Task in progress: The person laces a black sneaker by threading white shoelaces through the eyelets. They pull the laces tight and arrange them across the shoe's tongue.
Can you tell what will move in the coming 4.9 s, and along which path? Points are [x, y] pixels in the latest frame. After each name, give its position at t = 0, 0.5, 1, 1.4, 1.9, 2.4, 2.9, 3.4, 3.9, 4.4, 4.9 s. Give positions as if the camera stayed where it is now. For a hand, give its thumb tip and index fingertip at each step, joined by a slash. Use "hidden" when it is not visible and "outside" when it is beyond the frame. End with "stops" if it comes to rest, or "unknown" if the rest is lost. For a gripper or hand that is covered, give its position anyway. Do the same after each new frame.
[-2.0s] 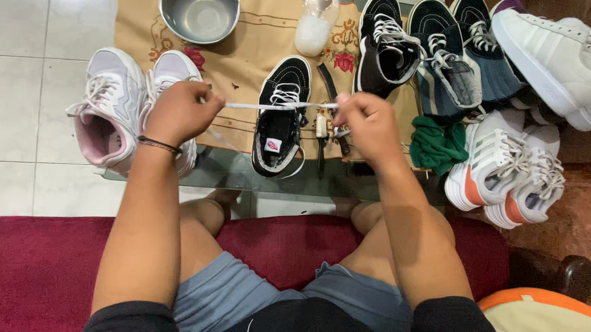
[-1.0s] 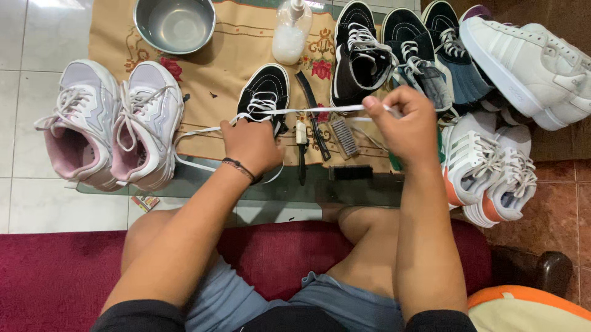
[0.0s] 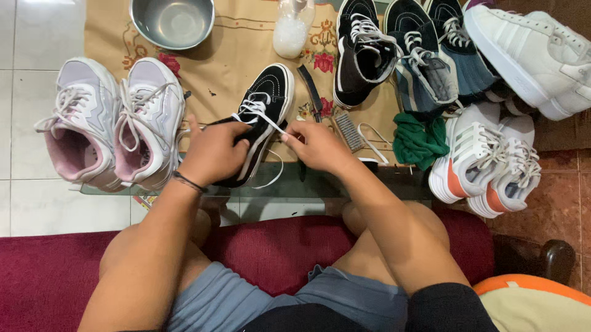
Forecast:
black high-top sneaker: [254, 124] [196, 76] [111, 63] [138, 64] [263, 103] [240, 89] [122, 60] [50, 68] [135, 76] [267, 139] [264, 139]
white shoelace: [259, 113] [255, 75] [196, 48] [163, 62] [263, 95] [246, 86] [167, 51] [133, 48] [201, 81] [269, 124] [271, 123]
left hand: [246, 142]/[250, 130] [166, 93]/[179, 80] [72, 72]/[74, 79] [106, 82]/[118, 66] [233, 125]/[248, 110] [206, 114]/[220, 98] [89, 80]/[97, 76] [14, 79]/[21, 80] [103, 86]/[113, 79] [256, 144]/[266, 137] [254, 145]/[268, 134]
right hand: [286, 138]/[288, 140] [410, 115]/[400, 131] [504, 81]/[486, 103] [465, 60]/[448, 84] [276, 129]/[282, 121] [296, 125]/[293, 117] [325, 109]/[323, 106] [371, 98]/[374, 101] [368, 121]/[381, 129] [288, 134]/[284, 127] [283, 147]/[283, 138]

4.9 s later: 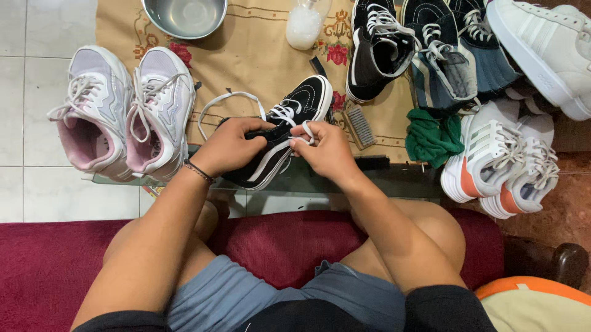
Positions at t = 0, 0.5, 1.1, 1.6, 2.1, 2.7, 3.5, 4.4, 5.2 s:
white shoelace: [282, 117] [285, 118] [286, 119] [287, 117] [287, 117] [288, 118] [287, 119] [260, 132] [286, 126]
left hand: [265, 140]/[279, 129] [271, 145]/[287, 136] [274, 133]/[286, 133] [282, 140]/[290, 135] [278, 137]/[288, 134] [280, 140]/[289, 135] [271, 126]/[271, 125] [44, 92]/[36, 79] [273, 147]/[271, 144]
right hand: [294, 143]/[293, 133] [294, 136]/[293, 135] [293, 138]/[304, 147] [296, 138]/[304, 144] [294, 138]/[299, 142] [299, 140]/[296, 137] [330, 115]/[325, 98] [319, 125]/[317, 112] [315, 129]/[316, 112]

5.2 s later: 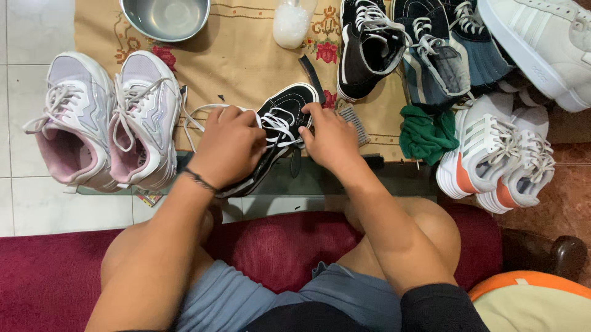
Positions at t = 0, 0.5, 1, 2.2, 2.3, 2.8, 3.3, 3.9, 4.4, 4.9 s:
left hand: [262, 150]/[259, 147] [133, 100]/[131, 97] [265, 150]/[266, 142] [271, 149]/[267, 145] [272, 148]/[267, 146] [269, 151]/[269, 144] [265, 151]/[266, 137] [264, 147]/[263, 129] [274, 143]/[276, 132] [272, 130]/[273, 131]
right hand: [305, 130]/[305, 112] [302, 130]/[306, 114] [285, 142]/[287, 147] [286, 149]/[286, 150] [287, 149]/[288, 149] [289, 144]/[288, 146] [299, 141]/[302, 144] [285, 136]/[291, 126] [292, 139]/[293, 136] [291, 140]/[293, 125]

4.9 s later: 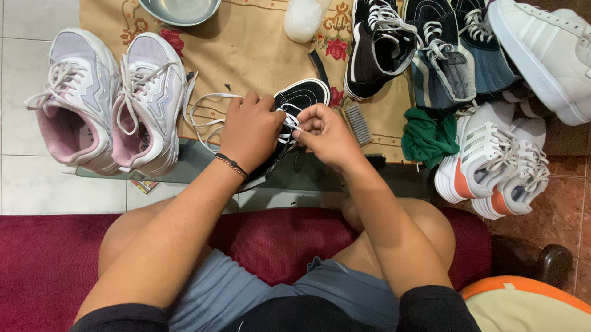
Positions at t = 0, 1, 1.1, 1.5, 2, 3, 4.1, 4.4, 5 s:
left hand: [279, 123]/[279, 124] [273, 131]/[274, 120] [276, 130]/[278, 124] [278, 122]/[278, 122] [286, 126]/[284, 125] [286, 121]/[283, 122] [276, 139]/[276, 139] stops
right hand: [297, 135]/[299, 119] [300, 133]/[301, 129] [299, 134]/[302, 131] [296, 139]/[295, 133] [297, 139]/[295, 130] [297, 141]/[297, 135] [291, 137]/[291, 138] stops

